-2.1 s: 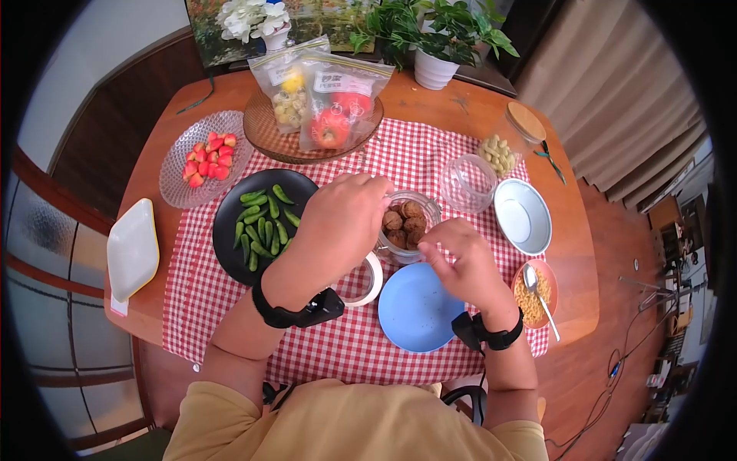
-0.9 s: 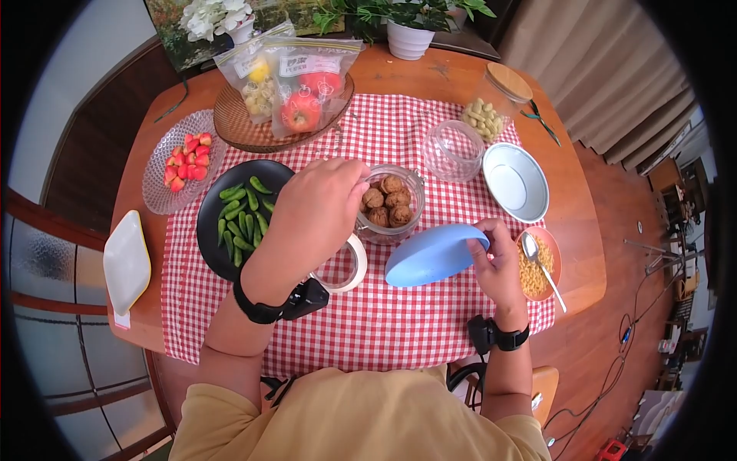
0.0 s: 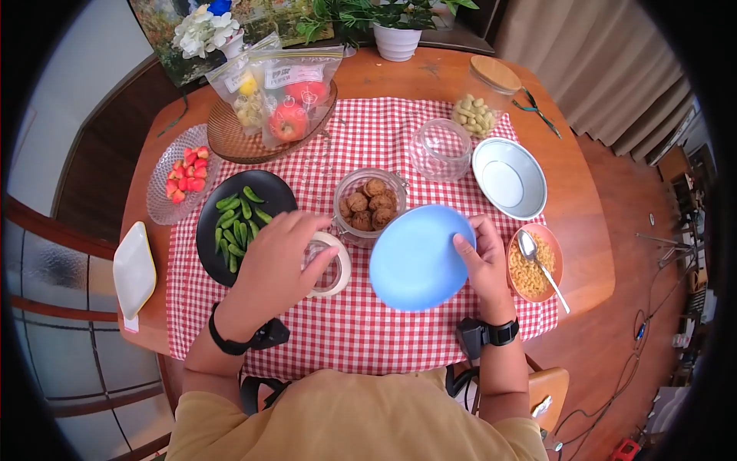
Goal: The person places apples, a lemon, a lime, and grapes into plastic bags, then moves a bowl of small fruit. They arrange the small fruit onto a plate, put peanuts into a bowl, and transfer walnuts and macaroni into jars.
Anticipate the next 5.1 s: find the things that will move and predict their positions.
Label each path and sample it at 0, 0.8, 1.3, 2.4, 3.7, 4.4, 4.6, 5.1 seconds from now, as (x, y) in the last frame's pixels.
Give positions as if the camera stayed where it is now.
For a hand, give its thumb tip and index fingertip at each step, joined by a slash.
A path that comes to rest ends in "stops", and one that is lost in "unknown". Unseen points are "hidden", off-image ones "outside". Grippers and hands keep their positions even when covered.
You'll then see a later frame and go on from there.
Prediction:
blue plate: (421, 257) (399, 305) stops
glass lid with white seal: (321, 264) (314, 267) (313, 249) (367, 202) (366, 209) stops
glass clasp jar of walnuts: (370, 206) (370, 206) (370, 206) (370, 206) (370, 221) stops
left hand: (329, 251)/(326, 225) (308, 299)/(306, 288) (298, 262)/(307, 230) (368, 243)/(388, 170) (390, 225)/(396, 183) (388, 211)/(396, 184) (389, 210)/(396, 184) (394, 209)/(396, 186)
right hand: (457, 235)/(463, 234) (427, 255)/(433, 258) (426, 254)/(432, 259) (427, 254)/(432, 257) (394, 244)/(402, 221) (403, 242)/(409, 212) (396, 242)/(403, 211) (399, 235)/(408, 206)

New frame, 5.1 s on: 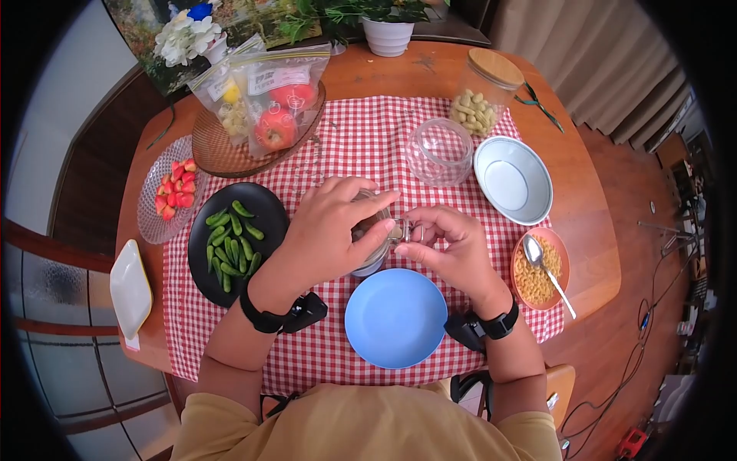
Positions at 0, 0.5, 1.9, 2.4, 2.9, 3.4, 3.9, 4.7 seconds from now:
left hand: (391, 227)/(393, 199) (397, 235)/(389, 202) (397, 230)/(382, 207) (393, 230)/(380, 206) (396, 230)/(381, 206) (393, 232)/(383, 206) (392, 233)/(384, 205) (376, 225)/(368, 187)
right hand: (398, 253)/(406, 220) (399, 242)/(403, 217) (408, 204)/(402, 225) (393, 184)/(392, 206) (393, 179)/(375, 204) (393, 183)/(374, 205) (398, 189)/(378, 204) (391, 190)/(375, 210)

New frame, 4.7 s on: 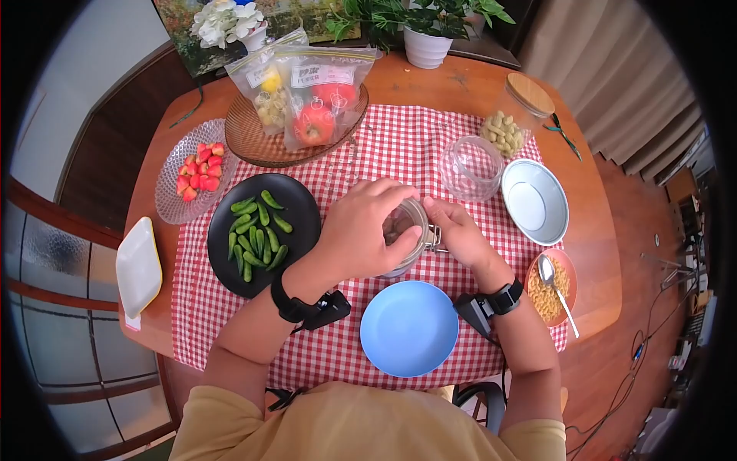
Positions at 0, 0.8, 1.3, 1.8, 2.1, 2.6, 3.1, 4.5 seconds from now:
blue plate: (409, 328) (409, 328) (409, 328) (409, 328) (409, 328) (409, 328) (409, 328) (400, 345)
glass lid with white seal: (396, 232) (396, 232) (396, 232) (396, 231) (397, 232) (398, 231) (395, 164) (409, 101)
glass clasp jar of walnuts: (396, 239) (394, 239) (394, 239) (393, 239) (395, 239) (391, 235) (389, 179) (406, 116)
left hand: (416, 231)/(412, 193) (414, 231)/(415, 195) (413, 231)/(413, 197) (411, 231)/(414, 197) (411, 231)/(413, 196) (413, 269)/(417, 193) (411, 195)/(397, 126) (365, 330)/(348, 322)
right hand: (427, 199)/(408, 216) (432, 198)/(408, 210) (427, 198)/(406, 210) (430, 199)/(406, 210) (423, 199)/(400, 211) (426, 199)/(413, 219) (425, 203)/(419, 219) (416, 205)/(422, 235)

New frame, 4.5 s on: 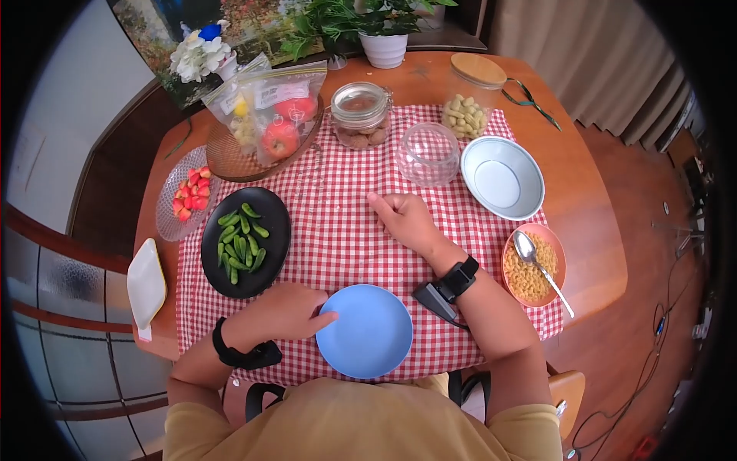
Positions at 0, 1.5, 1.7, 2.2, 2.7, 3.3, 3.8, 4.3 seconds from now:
blue plate: (364, 331) (372, 261) (375, 262) (494, 222) (578, 214) (566, 211) stops
pink bowl of macaroni: (533, 265) (533, 265) (533, 265) (533, 265) (533, 265) (534, 266) (478, 272) (361, 277)
metal spoon: (542, 271) (542, 271) (542, 271) (542, 271) (542, 271) (542, 271) (495, 277) (378, 281)
left hand: (333, 319)/(320, 313) (335, 271)/(333, 277) (334, 270)/(333, 276) (330, 266)/(338, 275) (334, 270)/(338, 275) (336, 272)/(338, 276) (337, 273)/(340, 276) (318, 258)/(340, 262)
right hand: (370, 197)/(384, 225) (389, 230)/(397, 232) (395, 262)/(407, 261) (531, 218)/(523, 243) (602, 219)/(589, 243) (562, 262)/(557, 268) (515, 259)/(511, 267) (396, 254)/(395, 257)

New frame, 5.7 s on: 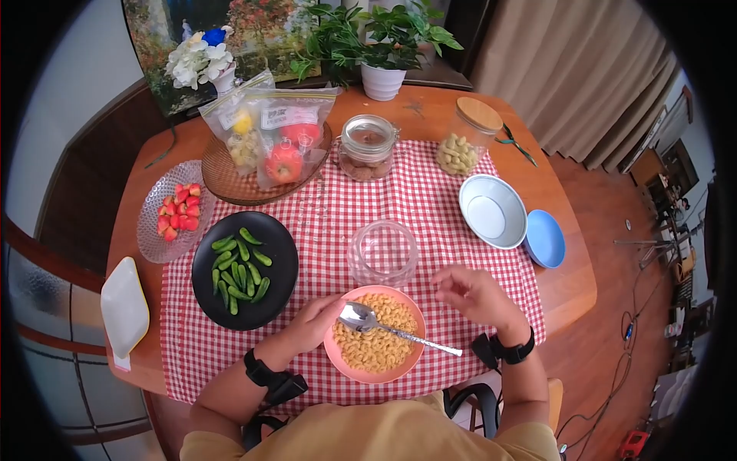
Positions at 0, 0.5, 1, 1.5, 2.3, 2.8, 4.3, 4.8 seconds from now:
metal spoon: (400, 332) (407, 323) (457, 319) (431, 314) (446, 264) (449, 312) (453, 261) (436, 310)
right hand: (439, 301)/(434, 279) (452, 340)/(440, 321) (515, 323)/(490, 322) (478, 292)/(459, 303) (505, 274)/(481, 269) (511, 316)/(488, 314) (512, 278)/(491, 273) (481, 316)/(465, 315)

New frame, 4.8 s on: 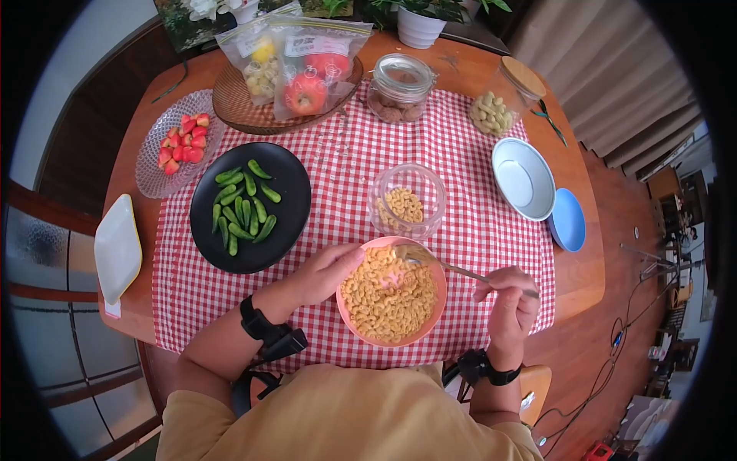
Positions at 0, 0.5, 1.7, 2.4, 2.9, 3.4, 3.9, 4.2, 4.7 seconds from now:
metal spoon: (465, 272) (452, 268) (469, 266) (449, 270) (486, 218) (461, 269) (434, 267) (440, 269) (488, 223)
right hand: (513, 287)/(494, 283) (510, 254)/(491, 259) (526, 276)/(507, 271) (513, 254)/(494, 260) (550, 241)/(526, 234) (526, 280)/(502, 274) (480, 256)/(458, 261) (491, 251)/(472, 260) (541, 232)/(518, 231)

